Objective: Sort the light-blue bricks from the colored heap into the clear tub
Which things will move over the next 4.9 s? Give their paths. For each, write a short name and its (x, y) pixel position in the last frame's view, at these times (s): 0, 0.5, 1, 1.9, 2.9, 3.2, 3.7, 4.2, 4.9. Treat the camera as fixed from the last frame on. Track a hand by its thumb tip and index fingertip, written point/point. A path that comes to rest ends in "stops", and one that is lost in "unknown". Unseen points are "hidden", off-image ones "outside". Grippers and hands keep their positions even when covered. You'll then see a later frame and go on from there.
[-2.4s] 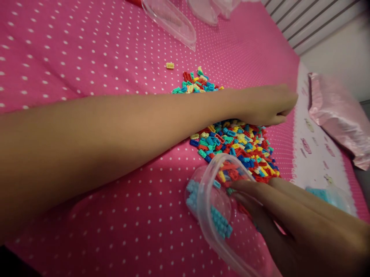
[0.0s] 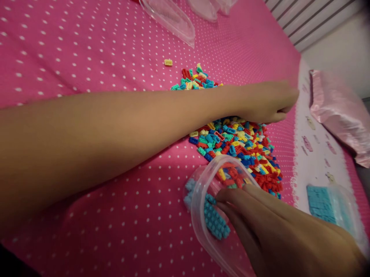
left hand: (278, 111)/(268, 117) (277, 111)/(266, 118) (277, 111)/(266, 119) (276, 111)/(267, 118) (279, 112)/(261, 119) (285, 113)/(261, 118) (279, 113)/(261, 120) (278, 109)/(277, 115) (277, 117)/(267, 127)

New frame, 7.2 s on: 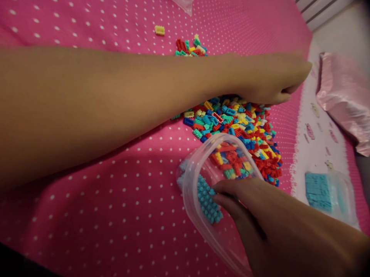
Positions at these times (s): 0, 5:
left hand: (278, 94)/(271, 111) (276, 94)/(266, 100)

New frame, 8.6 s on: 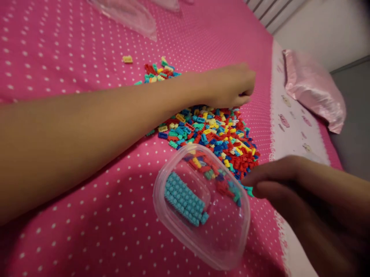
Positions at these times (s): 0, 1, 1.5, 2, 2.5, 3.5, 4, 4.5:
left hand: (243, 99)/(234, 106) (242, 97)/(235, 108) (245, 95)/(248, 98) (244, 94)/(250, 100) (243, 94)/(248, 95) (241, 95)/(236, 103) stops

